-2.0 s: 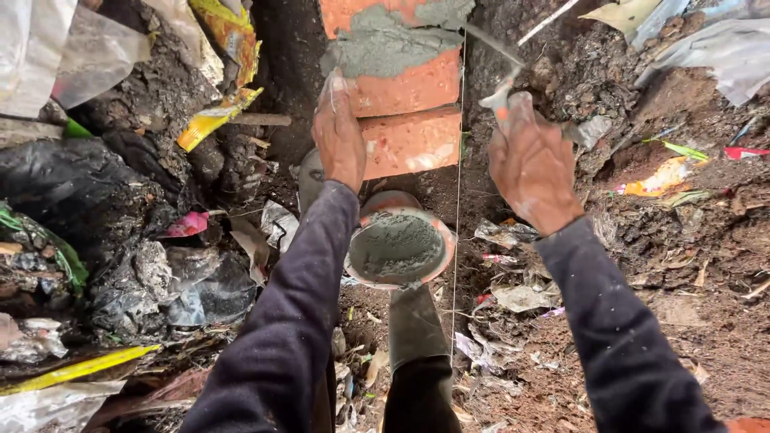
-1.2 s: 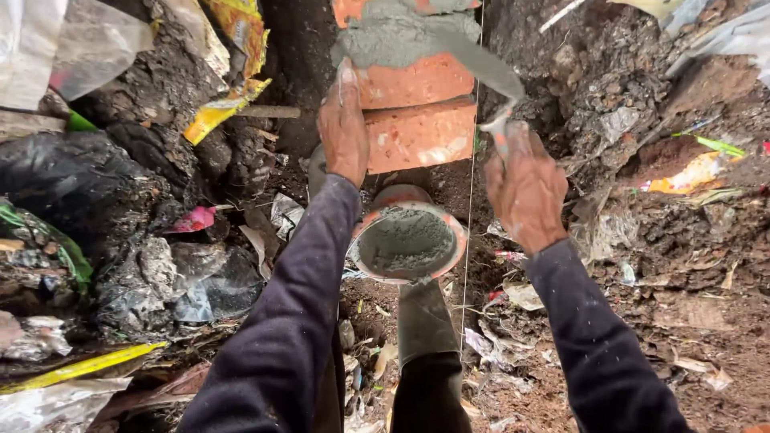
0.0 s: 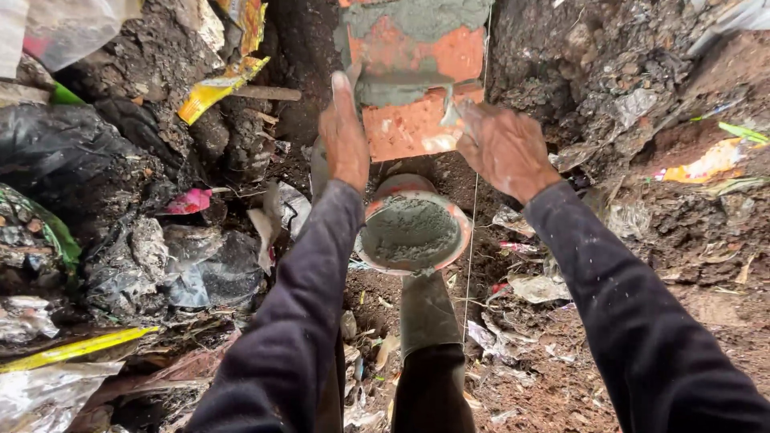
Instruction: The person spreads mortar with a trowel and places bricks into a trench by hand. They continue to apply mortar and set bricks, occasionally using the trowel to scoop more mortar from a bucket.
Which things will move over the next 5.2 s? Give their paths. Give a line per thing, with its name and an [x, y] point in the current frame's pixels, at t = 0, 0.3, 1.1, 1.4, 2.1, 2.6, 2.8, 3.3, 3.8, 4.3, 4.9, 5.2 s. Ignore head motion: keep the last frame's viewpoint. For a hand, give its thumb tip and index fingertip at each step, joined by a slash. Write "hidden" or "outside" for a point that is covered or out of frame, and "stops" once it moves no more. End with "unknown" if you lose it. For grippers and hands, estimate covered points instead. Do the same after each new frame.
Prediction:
metal trowel with orange handle: [421, 84] [424, 99] [427, 98] [440, 112] [511, 99] [491, 77] [505, 112] [473, 138] [468, 154] [491, 95] [487, 69] [531, 72]
left hand: [338, 78]/[354, 59] [331, 102]/[345, 92] [340, 118]/[367, 141] [342, 121]/[346, 141] [453, 169]/[445, 130] [445, 174]/[444, 131] [444, 173]/[445, 130] [427, 173]/[433, 141] [381, 164]/[365, 132] [397, 154]/[379, 128] [395, 150]/[364, 117] [388, 149]/[358, 114]
right hand: [478, 130]/[474, 126] [464, 150]/[465, 126] [473, 144]/[479, 122] [452, 186]/[456, 174] [494, 174]/[498, 168] [511, 145]/[517, 123] [499, 179]/[502, 161] [480, 193]/[471, 184] [476, 198]/[465, 202] [440, 171]/[452, 159] [443, 133]/[477, 101] [503, 150]/[520, 136]

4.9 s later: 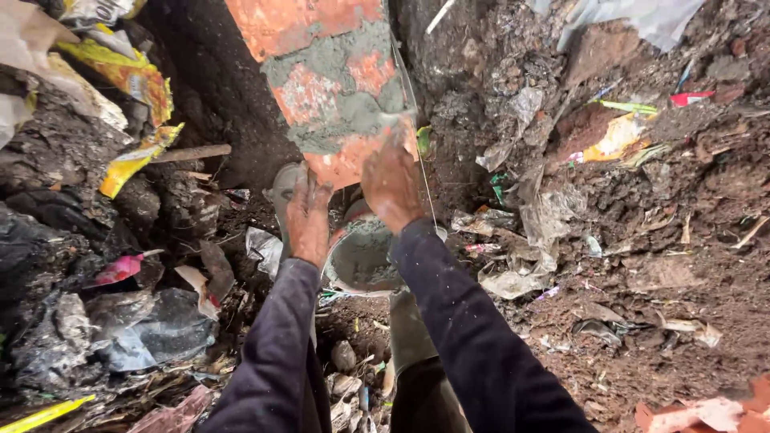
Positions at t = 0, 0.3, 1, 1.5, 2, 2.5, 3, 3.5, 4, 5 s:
metal trowel with orange handle: [399, 96] [433, 94] [400, 149] [345, 137] [315, 102] [296, 84] [392, 57] outside outside outside
left hand: [327, 185]/[297, 159] [323, 185]/[292, 157] [294, 177]/[287, 165] [274, 182]/[296, 171] [280, 186]/[304, 178] [279, 193]/[301, 185] [278, 192]/[301, 181] [282, 192]/[302, 184] [285, 194]/[302, 189] [322, 180]/[314, 174]
right hand: [373, 160]/[399, 125] [425, 166]/[440, 151] [399, 205]/[388, 207] [382, 178]/[388, 165] [337, 149]/[342, 152] [313, 141]/[309, 171] [408, 137]/[405, 133] [311, 9]/[311, 32] [415, 31]/[402, 21] outside

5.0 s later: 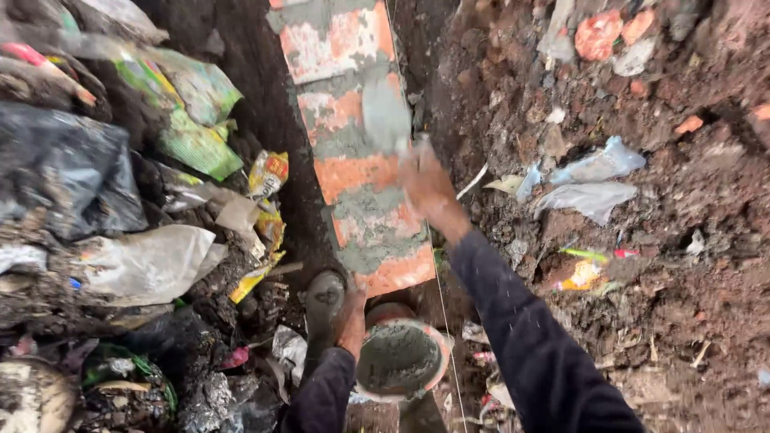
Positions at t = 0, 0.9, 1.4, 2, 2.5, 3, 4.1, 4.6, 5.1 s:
metal trowel with orange handle: [387, 123] [403, 210] [394, 180] [386, 47] [330, 185] [361, 284] [419, 345] [428, 429] [415, 312]
orange-rimmed mortar bucket: [398, 356] [398, 356] [398, 356] [398, 356] [398, 356] [398, 356] [405, 344] [412, 418] outside
left hand: [362, 286]/[351, 280] [366, 279]/[350, 275] [371, 336]/[357, 310] [397, 373]/[385, 332] [403, 407]/[395, 390] [421, 427]/[408, 388] [381, 383]/[356, 371] outside outside
right hand: [404, 153]/[406, 162] [401, 243]/[410, 219] [403, 205]/[395, 197] [370, 101]/[388, 68] [334, 258]/[347, 227] [399, 312]/[385, 291] [428, 365]/[432, 363] outside [436, 336]/[443, 327]

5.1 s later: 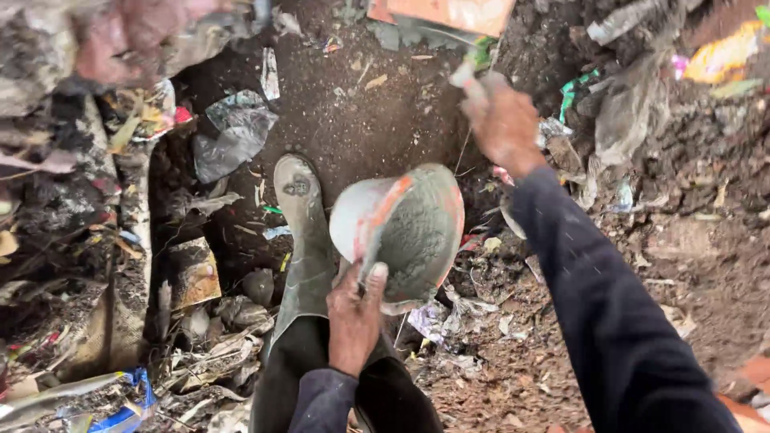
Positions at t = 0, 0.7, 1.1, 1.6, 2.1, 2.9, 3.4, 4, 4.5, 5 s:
metal trowel with orange handle: [457, 51] [482, 56] [463, 59] [407, 60] [463, 57] [435, 87] [421, 211] [385, 268] [446, 428] outside
orange-rimmed mortar bucket: [397, 236] [363, 206] [367, 210] [362, 202] [359, 201] [369, 211] [374, 289] [374, 346] outside outside
left hand: [379, 268]/[369, 255] [353, 231]/[351, 233] [351, 226]/[357, 237] [342, 222]/[346, 235] [348, 218]/[343, 223] [365, 226]/[357, 233] [302, 309]/[313, 341] [303, 367]/[306, 395] outside outside
right hand: [469, 100]/[482, 93] [500, 114]/[507, 109] [477, 102]/[473, 96] [416, 110]/[419, 106] [472, 104]/[484, 97] [437, 142]/[447, 133] [396, 255]/[401, 253] [370, 302]/[371, 296] outside outside

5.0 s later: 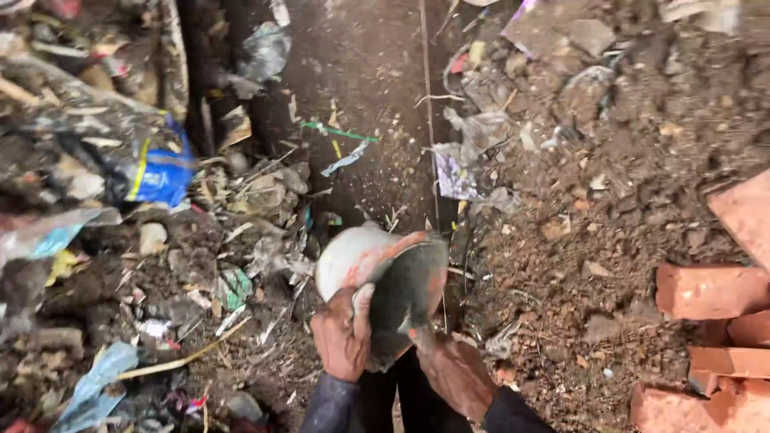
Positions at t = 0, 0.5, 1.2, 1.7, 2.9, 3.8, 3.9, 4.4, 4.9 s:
metal trowel with orange handle: [411, 315] [406, 329] [370, 274] [418, 191] [371, 254] [381, 282] [388, 288] [408, 287] [396, 265]
orange-rimmed mortar bucket: [383, 286] [361, 273] [342, 257] [318, 276] [327, 253] [386, 285] [389, 281] [387, 293] [398, 263]
left hand: [370, 286]/[363, 296] [375, 318]/[350, 322] [285, 285]/[305, 313] [261, 300]/[289, 308] [270, 261]/[285, 277] [337, 295]/[336, 307] [341, 297]/[337, 309] [346, 307]/[344, 309] [342, 270]/[342, 274]
right hand: [427, 354]/[420, 330] [401, 341]/[390, 321] [404, 319]/[395, 312] [407, 225]/[414, 230] [396, 304]/[396, 282] [404, 336]/[396, 295] [401, 331]/[395, 294] [418, 326]/[415, 297] [424, 320]/[418, 288]

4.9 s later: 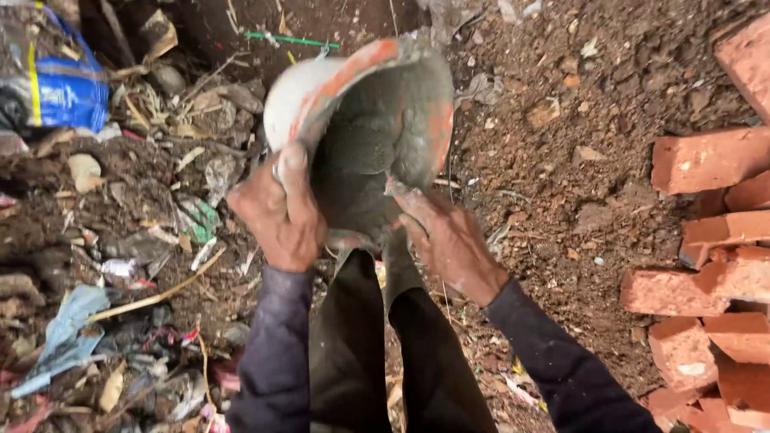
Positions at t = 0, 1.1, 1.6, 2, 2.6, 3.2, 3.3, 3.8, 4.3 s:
metal trowel with orange handle: [366, 154] [368, 231] [323, 202] [408, 133] [315, 345] outside outside outside [428, 236]
orange-rimmed mortar bucket: [361, 138] [318, 206] [289, 220] [250, 226] [327, 312] hidden hidden outside outside
left hand: [291, 148]/[299, 163] [323, 229]/[318, 245] [221, 259]/[256, 282] [189, 280]/[225, 290] [177, 350]/[219, 365] unknown
right hand: [405, 212]/[394, 178] [408, 235]/[384, 234] [380, 251]/[367, 254] [402, 182]/[414, 172] [372, 410]/[358, 376] outside outside outside [421, 264]/[436, 239]

